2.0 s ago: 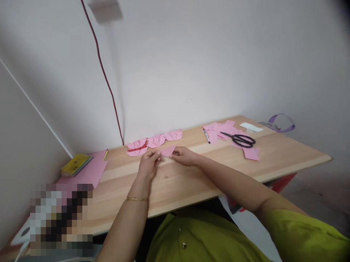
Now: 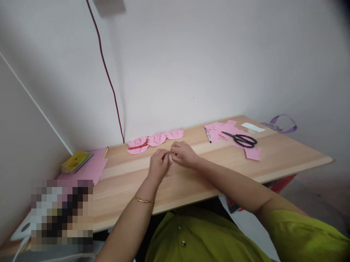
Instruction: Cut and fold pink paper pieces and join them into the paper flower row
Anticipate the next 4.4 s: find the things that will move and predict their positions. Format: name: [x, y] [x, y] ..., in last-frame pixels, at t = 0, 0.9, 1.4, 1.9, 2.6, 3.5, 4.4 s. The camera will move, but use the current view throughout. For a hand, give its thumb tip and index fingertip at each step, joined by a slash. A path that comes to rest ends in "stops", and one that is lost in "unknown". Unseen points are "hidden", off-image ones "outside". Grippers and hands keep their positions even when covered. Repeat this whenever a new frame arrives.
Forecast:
folded pink paper triangle: [170, 156] [171, 148] [169, 151] [169, 154] [168, 153] [167, 153] [165, 146]
left hand: [168, 155]/[172, 154] [154, 150]/[153, 146] [162, 151]/[164, 153] [164, 152]/[165, 154] [162, 152]/[163, 154] [161, 150]/[160, 153] [164, 151]/[164, 150]
right hand: [173, 154]/[172, 156] [180, 147]/[180, 149] [175, 151]/[172, 146] [175, 152]/[175, 154] [174, 151]/[172, 149] [178, 152]/[177, 154] [174, 151]/[175, 153]

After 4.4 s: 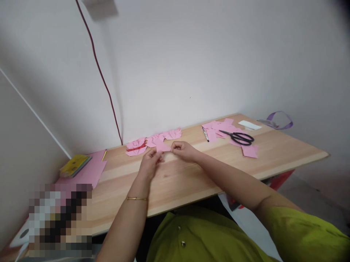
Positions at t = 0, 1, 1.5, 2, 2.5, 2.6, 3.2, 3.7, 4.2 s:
left hand: [162, 152]/[162, 151] [154, 148]/[153, 152] [169, 156]/[166, 155] [167, 156]/[165, 157] [159, 153]/[156, 155] [159, 152]/[156, 155] [158, 152]/[156, 154] [169, 157]/[166, 156] [160, 152]/[158, 155]

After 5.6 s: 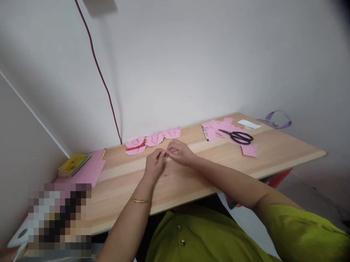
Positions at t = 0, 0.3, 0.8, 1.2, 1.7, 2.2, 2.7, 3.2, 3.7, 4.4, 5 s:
folded pink paper triangle: [166, 153] [166, 153] [165, 149] [166, 153] [167, 155] [167, 155] [165, 151] [164, 153] [166, 154] [168, 160] [169, 152]
left hand: [164, 152]/[167, 155] [163, 152]/[166, 155] [157, 150]/[161, 152] [162, 152]/[166, 153] [166, 155]/[169, 157] [165, 154]/[168, 156] [158, 151]/[160, 153] [160, 151]/[162, 154] [165, 154]/[166, 155] [166, 157]/[167, 158] [162, 157]/[163, 159]
right hand: [167, 152]/[168, 152] [166, 152]/[169, 154] [173, 144]/[175, 147] [169, 150]/[169, 151] [168, 154]/[169, 156] [168, 154]/[170, 155] [173, 151]/[173, 151] [167, 152]/[167, 148] [167, 154]/[168, 155] [167, 154]/[168, 155] [171, 144]/[174, 146]

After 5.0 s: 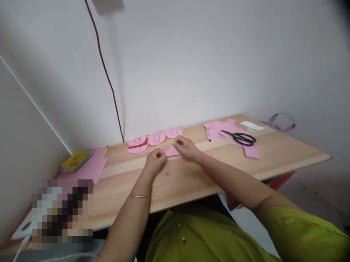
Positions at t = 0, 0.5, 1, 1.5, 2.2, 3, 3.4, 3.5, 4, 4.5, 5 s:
folded pink paper triangle: [172, 151] [173, 148] [166, 157] [167, 155] [170, 148] [169, 147] [169, 146] [169, 146] [168, 147] [167, 149] [166, 150]
left hand: [164, 156]/[165, 158] [169, 155]/[167, 148] [163, 149]/[161, 153] [168, 154]/[167, 156] [169, 154]/[167, 158] [162, 148]/[160, 154] [161, 148]/[159, 155] [161, 148]/[159, 155] [167, 151]/[166, 154] stops
right hand: [174, 144]/[177, 145] [175, 140]/[178, 143] [170, 155]/[171, 155] [169, 155]/[170, 155] [171, 147]/[174, 149] [171, 150]/[169, 149] [171, 149]/[173, 151] [171, 149]/[173, 151] [170, 150]/[171, 152] [169, 155]/[166, 153] [171, 148]/[174, 150]

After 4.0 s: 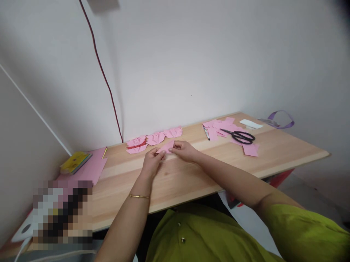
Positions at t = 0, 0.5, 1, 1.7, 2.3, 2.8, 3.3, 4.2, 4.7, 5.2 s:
left hand: [166, 151]/[165, 154] [169, 153]/[167, 154] [167, 152]/[165, 155] [168, 153]/[168, 155] [168, 153]/[167, 156] [168, 153]/[167, 154] [168, 153]/[166, 155] [167, 152]/[165, 156] [168, 153]/[166, 155] [158, 147]/[157, 152]
right hand: [169, 150]/[169, 151] [167, 155]/[165, 153] [170, 148]/[173, 150] [169, 147]/[172, 148] [171, 144]/[175, 146] [167, 152]/[169, 153] [169, 150]/[170, 151] [172, 143]/[175, 146] [167, 154]/[167, 156] [169, 152]/[169, 154]

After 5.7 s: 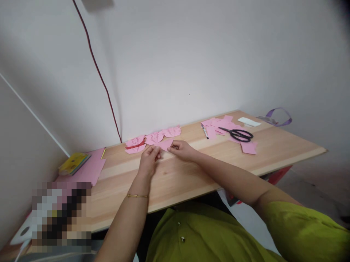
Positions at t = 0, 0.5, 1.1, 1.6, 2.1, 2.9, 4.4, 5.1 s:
left hand: [160, 147]/[160, 151] [161, 150]/[159, 153] [159, 148]/[159, 150] [162, 150]/[160, 154] [156, 147]/[156, 150] [165, 152]/[162, 155] [155, 146]/[154, 150] [166, 153]/[164, 155]

